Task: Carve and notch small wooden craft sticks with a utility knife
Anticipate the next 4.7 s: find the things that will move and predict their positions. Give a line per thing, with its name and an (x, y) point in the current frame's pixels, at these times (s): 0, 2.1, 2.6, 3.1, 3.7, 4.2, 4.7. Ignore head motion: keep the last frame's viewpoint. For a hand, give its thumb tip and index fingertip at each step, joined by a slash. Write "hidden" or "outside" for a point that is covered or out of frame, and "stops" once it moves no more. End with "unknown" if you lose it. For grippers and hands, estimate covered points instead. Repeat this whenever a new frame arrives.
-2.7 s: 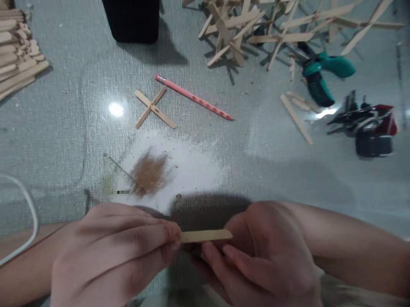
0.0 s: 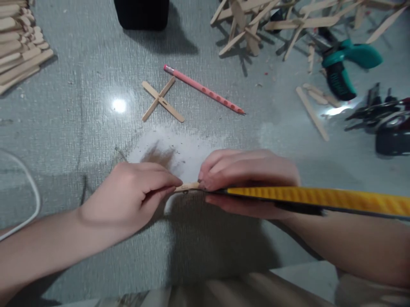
small wooden craft stick: (184, 187) (211, 256) (214, 260) (185, 182) (189, 182) (181, 192) (182, 193)
yellow and black utility knife: (314, 200) hidden hidden outside (336, 188) (328, 180) (309, 202)
left hand: (174, 183)/(184, 190) (165, 265)/(187, 263) unknown
right hand: (205, 199)/(207, 200) (214, 265)/(221, 270) (207, 275)/(220, 264) (198, 236)/(221, 254) (214, 161)/(209, 167) (220, 170)/(212, 170) (201, 192)/(202, 190)

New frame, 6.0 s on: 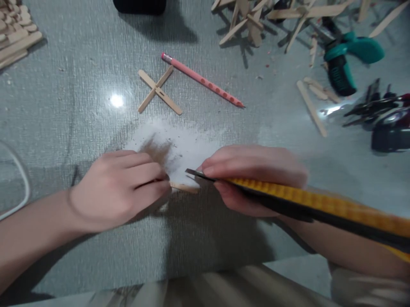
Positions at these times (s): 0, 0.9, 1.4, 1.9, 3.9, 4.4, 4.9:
small wooden craft stick: (177, 186) (174, 180) (171, 179) (175, 181) (177, 175) stops
yellow and black utility knife: (311, 206) (282, 224) (258, 248) hidden (253, 277) hidden hidden
left hand: (165, 188)/(168, 188) (165, 173)/(162, 181) (164, 192)/(169, 182) (164, 173)/(169, 179) (164, 167)/(169, 177) (159, 168)/(164, 178) (162, 168)/(168, 176)
right hand: (212, 179)/(204, 188) (194, 190)/(187, 196) (187, 197)/(191, 211) unknown

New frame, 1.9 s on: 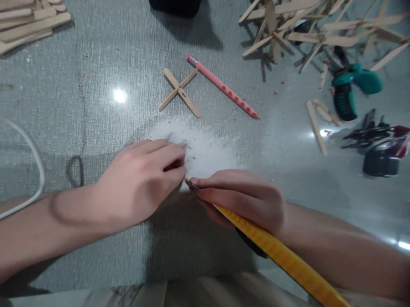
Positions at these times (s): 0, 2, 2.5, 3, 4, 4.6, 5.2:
yellow and black utility knife: hidden (272, 283) hidden hidden (267, 249) (234, 261) (237, 267)
left hand: (179, 172)/(179, 178) (177, 166)/(179, 177) (171, 167)/(173, 178) stops

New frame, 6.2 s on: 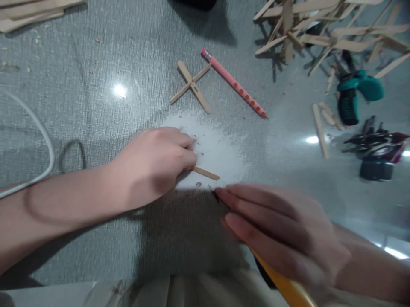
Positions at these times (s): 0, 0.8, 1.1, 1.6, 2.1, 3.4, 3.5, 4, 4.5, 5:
small wooden craft stick: (199, 171) (194, 149) (200, 154) (197, 156) stops
yellow and black utility knife: (279, 280) (336, 189) (342, 188) (337, 205) (310, 202) (289, 204) (289, 204) (272, 222) (253, 229) (250, 231)
left hand: (184, 160)/(185, 173) (187, 165)/(194, 170) (189, 143)/(192, 146) (187, 146)/(190, 154) (181, 146)/(188, 158) (176, 147)/(186, 158) (176, 147)/(186, 157) (179, 145)/(183, 156) unknown
right hand: (220, 225)/(221, 220) (245, 163)/(239, 159) (240, 159)/(237, 160) (229, 170)/(222, 170) (219, 170)/(211, 171) (212, 175)/(207, 176) (211, 173)/(206, 176) (206, 178)/(194, 174) (207, 177)/(199, 177) (209, 178)/(202, 173)

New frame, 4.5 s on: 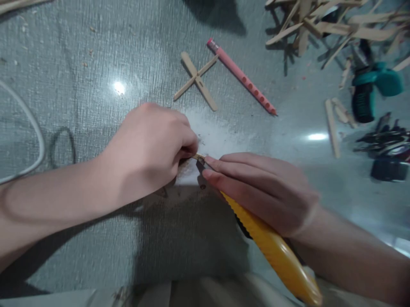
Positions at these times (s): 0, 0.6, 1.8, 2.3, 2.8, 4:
yellow and black utility knife: (266, 240) (264, 243) (274, 288) (273, 266) (272, 244) (271, 247)
right hand: (213, 180)/(204, 181) (215, 181)/(208, 176) (210, 207)/(212, 214) unknown

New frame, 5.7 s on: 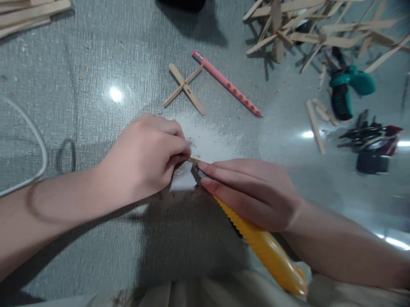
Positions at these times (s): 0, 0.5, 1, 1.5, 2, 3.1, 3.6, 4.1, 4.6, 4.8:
small wooden craft stick: (193, 160) (194, 161) (194, 160) (193, 161) (190, 161) (191, 168) stops
yellow and black utility knife: (256, 240) (256, 240) (256, 240) (256, 241) (305, 213) (328, 192) (317, 205) (313, 204) (302, 217) (303, 217)
left hand: (182, 151)/(183, 163) (183, 152)/(184, 163) (183, 151)/(185, 162) (183, 151)/(185, 164) (177, 146)/(189, 161) (193, 177)/(196, 164) (180, 181)/(205, 155) (183, 183)/(205, 152) (189, 186)/(205, 151) (189, 186)/(205, 151)
right hand: (209, 183)/(196, 176) (207, 185)/(197, 177) (208, 182)/(199, 175) (208, 183)/(197, 176) (216, 183)/(211, 189) (230, 169)/(219, 168) (213, 179)/(207, 184) (211, 177)/(202, 183) (207, 182)/(202, 190) (208, 182)/(205, 188)

